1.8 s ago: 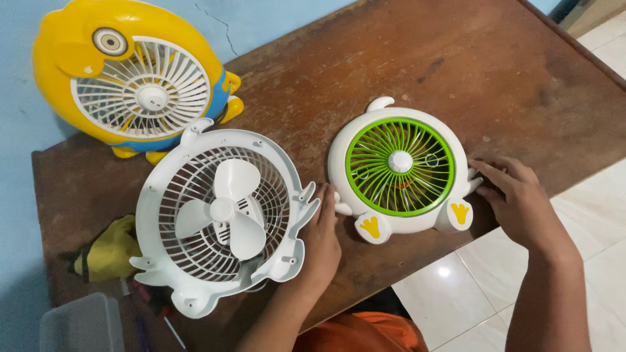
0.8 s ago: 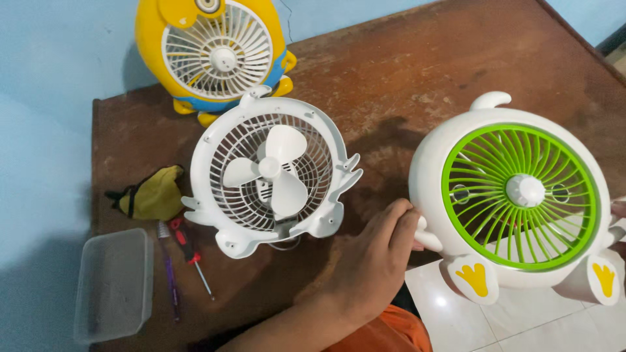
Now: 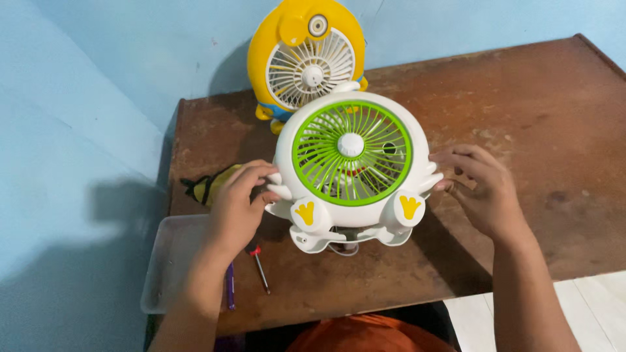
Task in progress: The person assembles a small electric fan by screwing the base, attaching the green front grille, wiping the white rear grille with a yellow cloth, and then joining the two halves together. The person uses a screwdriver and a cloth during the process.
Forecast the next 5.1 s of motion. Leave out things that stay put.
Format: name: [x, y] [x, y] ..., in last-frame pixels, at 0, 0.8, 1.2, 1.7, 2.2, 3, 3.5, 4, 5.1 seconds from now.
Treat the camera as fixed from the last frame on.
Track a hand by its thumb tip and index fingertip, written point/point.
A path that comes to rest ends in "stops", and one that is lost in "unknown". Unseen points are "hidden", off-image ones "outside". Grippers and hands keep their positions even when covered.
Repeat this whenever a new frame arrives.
white fan front cover with green grille: [351, 153] [348, 166] [342, 171] [340, 170] [346, 170] stops
left hand: [278, 195]/[274, 169] [273, 210]/[270, 181] [270, 215]/[267, 186] [267, 198]/[259, 182] [269, 197]/[270, 191] [268, 197]/[276, 184] [257, 196]/[269, 184] [268, 196]/[274, 183] [271, 200]/[277, 189]
right hand: [435, 186]/[437, 158] [430, 196]/[434, 177] [425, 203]/[427, 181] [425, 203]/[426, 180] [435, 188]/[426, 172] [433, 179]/[422, 180] [429, 183]/[423, 177] [430, 188]/[426, 177] [434, 184]/[434, 174]

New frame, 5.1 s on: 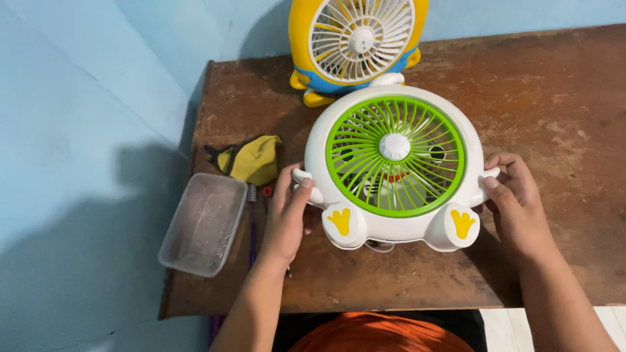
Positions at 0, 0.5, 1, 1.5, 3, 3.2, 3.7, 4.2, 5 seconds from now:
white fan front cover with green grille: [394, 155] [394, 149] [394, 155] [392, 153] [392, 150] [385, 155] [390, 154] [385, 152] [406, 168]
white fan rear housing with blades: [392, 171] [392, 171] [392, 171] [392, 171] [392, 171] [392, 171] [391, 168] [385, 167] [408, 105]
left hand: [305, 180]/[311, 168] [348, 255]/[332, 200] [356, 254]/[360, 210] [353, 248]/[359, 213] [308, 183]/[296, 154] [311, 172]/[296, 162] [318, 165]/[315, 176] [322, 123]/[324, 138] [336, 168]/[322, 136]
right hand: [486, 180]/[487, 168] [439, 262]/[463, 215] [435, 249]/[443, 216] [440, 251]/[444, 215] [529, 179]/[521, 165] [494, 163]/[467, 176] [475, 167]/[461, 191] [453, 124]/[435, 133] [480, 182]/[495, 143]

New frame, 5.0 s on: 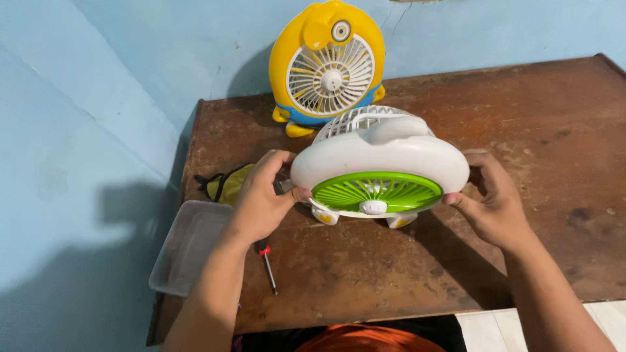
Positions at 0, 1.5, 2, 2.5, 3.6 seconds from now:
white fan front cover with green grille: [377, 188] [353, 220] [359, 208] [349, 201] [349, 201]
white fan rear housing with blades: [372, 132] [361, 188] [364, 178] [358, 173] [358, 173]
left hand: [312, 190]/[298, 162] [309, 241]/[311, 228] [312, 230]/[319, 221] [315, 246]/[313, 224] [215, 260]/[212, 245]
right hand: [441, 196]/[451, 162] [429, 235]/[427, 222] [424, 222]/[420, 213] [408, 240]/[401, 219] [270, 271]/[258, 254]

